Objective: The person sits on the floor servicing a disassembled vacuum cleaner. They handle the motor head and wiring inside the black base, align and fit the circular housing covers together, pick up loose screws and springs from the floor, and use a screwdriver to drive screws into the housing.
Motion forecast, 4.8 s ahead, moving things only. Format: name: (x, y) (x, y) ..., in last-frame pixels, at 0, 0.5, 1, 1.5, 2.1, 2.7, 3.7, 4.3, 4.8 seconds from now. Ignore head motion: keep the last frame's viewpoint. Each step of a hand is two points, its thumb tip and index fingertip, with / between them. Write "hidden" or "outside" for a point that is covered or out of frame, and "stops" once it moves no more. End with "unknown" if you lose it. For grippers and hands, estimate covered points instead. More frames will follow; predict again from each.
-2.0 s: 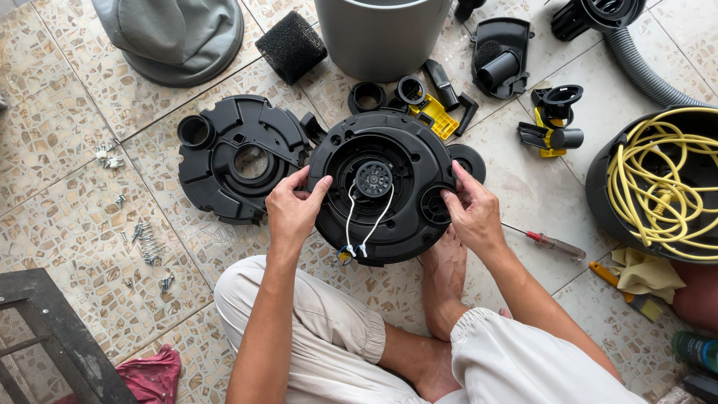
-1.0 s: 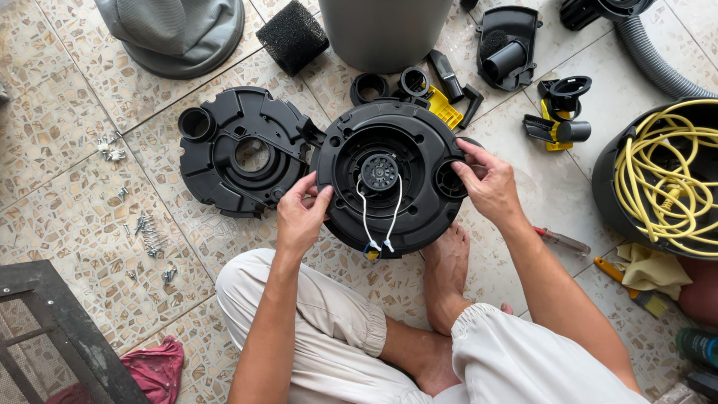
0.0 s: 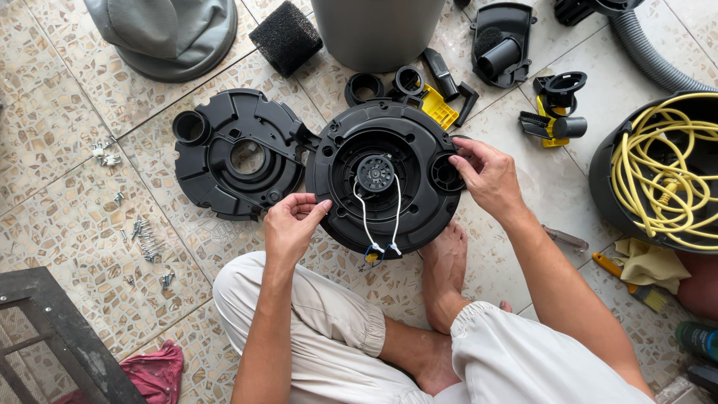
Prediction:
round black motor housing with wires: (383, 178) (383, 180) (382, 179) (383, 179) (380, 184) (381, 184) (381, 195) (380, 193) (386, 190)
left hand: (327, 202)/(317, 201) (328, 205)/(310, 203) (333, 210)/(322, 210) (335, 209)/(313, 203) (337, 192)/(327, 170) (379, 197)/(373, 171) (330, 175)/(319, 152) (335, 178)/(324, 167) (335, 174)/(328, 174)
right hand: (452, 159)/(454, 139) (453, 155)/(454, 147) (456, 157)/(455, 150) (454, 162)/(455, 159) (452, 186)/(451, 161) (452, 190)/(450, 167) (444, 232)/(455, 203) (445, 211)/(459, 207) (449, 209)/(463, 216)

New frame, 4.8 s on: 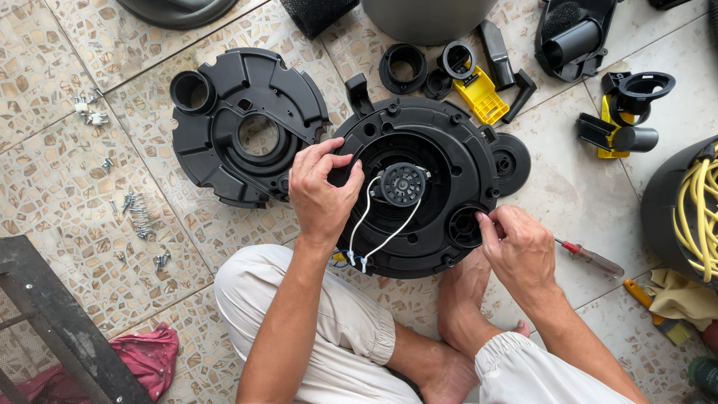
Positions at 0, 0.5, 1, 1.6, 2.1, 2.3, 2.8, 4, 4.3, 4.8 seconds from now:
left hand: (357, 164)/(349, 162) (357, 167)/(347, 161) (357, 166)/(349, 160) (360, 164)/(352, 158) (358, 164)/(350, 158) (359, 165)/(350, 156) (356, 162)/(327, 136) (345, 174)/(326, 139) (352, 172)/(328, 133) (350, 173)/(327, 134)
right hand: (479, 216)/(494, 226) (475, 216)/(489, 219) (458, 213)/(426, 192) (463, 203)/(417, 193) (475, 210)/(424, 194) (475, 213)/(432, 192) (477, 209)/(442, 186) (473, 219)/(480, 187) (472, 226)/(480, 192) (468, 225)/(477, 194)

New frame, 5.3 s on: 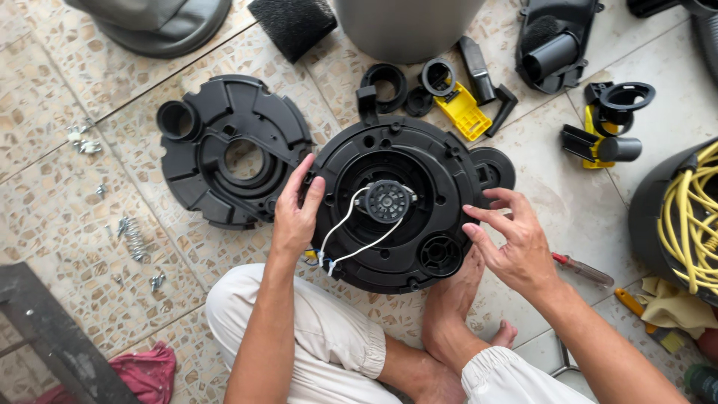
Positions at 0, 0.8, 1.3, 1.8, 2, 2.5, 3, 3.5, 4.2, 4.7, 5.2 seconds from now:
small bunch of silver screws: (157, 279) (157, 279) (159, 277) (161, 275) (170, 267) (193, 247) (171, 255) (195, 257) (293, 282) hidden hidden
left hand: (324, 181)/(312, 156) (179, 278)/(165, 274) (171, 266)/(165, 260) (170, 273)/(165, 261) (178, 262)/(174, 251) (194, 238)/(192, 228) (173, 243)/(167, 226) (176, 249)/(193, 213) (286, 266)/(302, 239) (401, 281)/(423, 291) (466, 281)/(477, 274)
right hand: (465, 232)/(467, 209) (493, 200)/(493, 186) (482, 203)/(484, 190) (471, 213)/(472, 193) (469, 213)/(471, 193) (472, 213)/(474, 192) (484, 203)/(487, 189) (488, 201)/(492, 188) (514, 212)/(516, 194) (539, 246)/(548, 220) (565, 270)/(571, 253)

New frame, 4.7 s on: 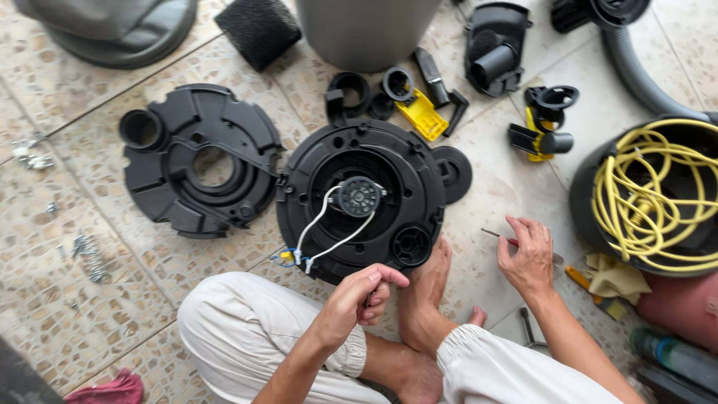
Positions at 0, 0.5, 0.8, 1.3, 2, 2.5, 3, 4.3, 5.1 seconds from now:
screwdriver with clear and red handle: (527, 248) (532, 248) (528, 258) (545, 240) (535, 246) (508, 217) (472, 192) (423, 190) (432, 191)
small bunch of silver screws: hidden hidden hidden hidden hidden hidden (425, 265) (418, 251) (419, 246)
single silver screw: hidden hidden (436, 250) (426, 248) (426, 249) (417, 197) (408, 192) hidden hidden
left hand: (377, 277)/(399, 285) (438, 269)/(448, 263) (428, 254)/(435, 246) (415, 251)/(422, 242) (414, 249)/(422, 244) (422, 216)/(441, 211) (425, 234)/(446, 232) (423, 242)/(442, 233) (415, 240)/(443, 237)
right hand: (500, 236)/(505, 212) (524, 257)/(528, 242) (537, 278)/(530, 255) (590, 262)/(606, 234) (570, 276)/(584, 241) (528, 257)/(544, 224) (483, 228)/(482, 194) (439, 211)/(455, 186) (452, 212)/(477, 194)

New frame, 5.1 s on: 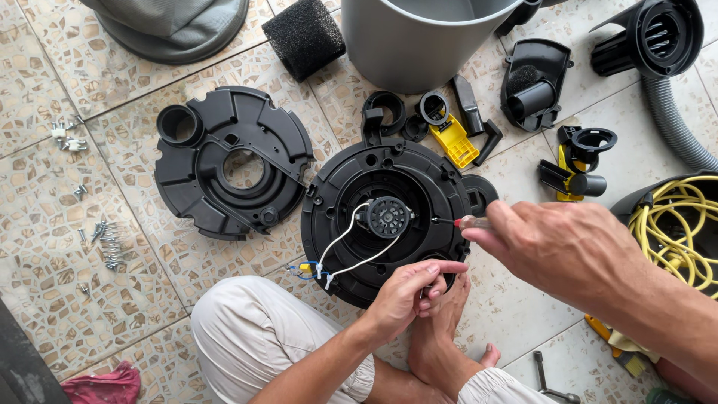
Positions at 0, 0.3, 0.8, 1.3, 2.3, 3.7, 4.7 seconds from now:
screwdriver with clear and red handle: (471, 223) (470, 224) (475, 221) (467, 224) (461, 222) (465, 226) (498, 215)
small bunch of silver screws: (437, 273) (438, 271) (437, 289) (440, 286) (447, 278) (441, 279) (457, 261)
left hand: (434, 266)/(462, 267) (437, 268)/(457, 253) (435, 262)/(463, 274) (446, 274)/(462, 274) (448, 276)/(460, 272) (441, 272)/(452, 272) (455, 261)/(467, 264)
right hand: (480, 244)/(507, 228) (481, 244)/(500, 221) (470, 234)/(499, 215) (475, 245)/(491, 222) (478, 243)/(469, 223) (469, 244)/(483, 220) (500, 223)/(509, 203)

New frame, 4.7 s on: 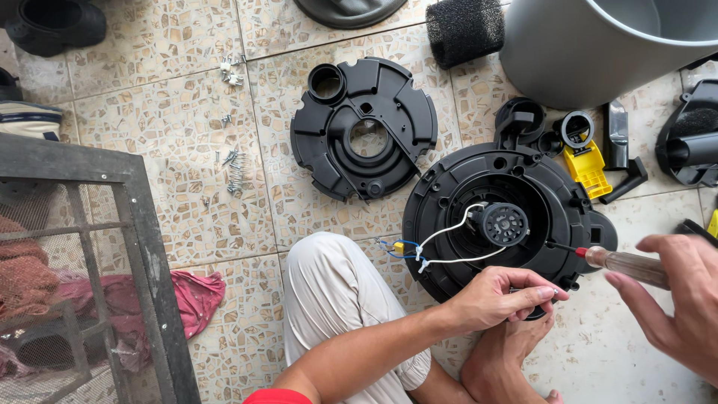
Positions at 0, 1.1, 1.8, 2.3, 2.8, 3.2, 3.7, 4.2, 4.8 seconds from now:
screwdriver with clear and red handle: (617, 261) (609, 258) (607, 258) (604, 261) (604, 262) (604, 260) (605, 261) (643, 273) (668, 298)
small bunch of silver screws: (550, 294) (545, 292) (545, 300) (552, 298) (553, 296) (553, 295) (553, 295) (545, 283) (535, 273)
left hand: (548, 293)/(559, 300) (542, 290)/(555, 297) (545, 298)/(559, 301) (557, 296)/(571, 299) (560, 291)/(574, 296) (560, 290)/(573, 296) (560, 289)/(573, 291) (550, 281)/(564, 275) (540, 268)/(556, 261)
right hand: (617, 271)/(636, 253) (608, 271)/(642, 256) (615, 278)/(664, 278) (612, 282)/(636, 263) (615, 285)/(629, 264) (625, 285)/(626, 260) (616, 282)/(625, 261) (658, 297)/(678, 276) outside

